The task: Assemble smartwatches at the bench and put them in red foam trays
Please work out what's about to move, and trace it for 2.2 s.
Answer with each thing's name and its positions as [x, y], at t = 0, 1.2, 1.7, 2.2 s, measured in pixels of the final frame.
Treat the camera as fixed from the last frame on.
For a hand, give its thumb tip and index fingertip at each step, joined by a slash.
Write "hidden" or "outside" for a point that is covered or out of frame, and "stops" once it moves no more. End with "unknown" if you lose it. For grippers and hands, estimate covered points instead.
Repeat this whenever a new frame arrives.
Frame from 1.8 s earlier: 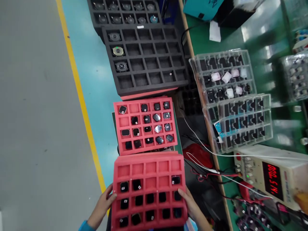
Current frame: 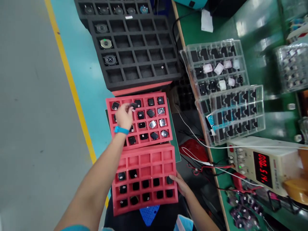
red foam tray, partly filled: [144, 178] [142, 189] [144, 138] [136, 129]
left hand: [133, 110]/[135, 107] [106, 188]/[115, 183] [106, 149]/[104, 137] [107, 141]/[108, 130]
right hand: [170, 176]/[168, 167] [172, 184]/[169, 180] [172, 133]/[171, 133] [161, 122]/[159, 126]

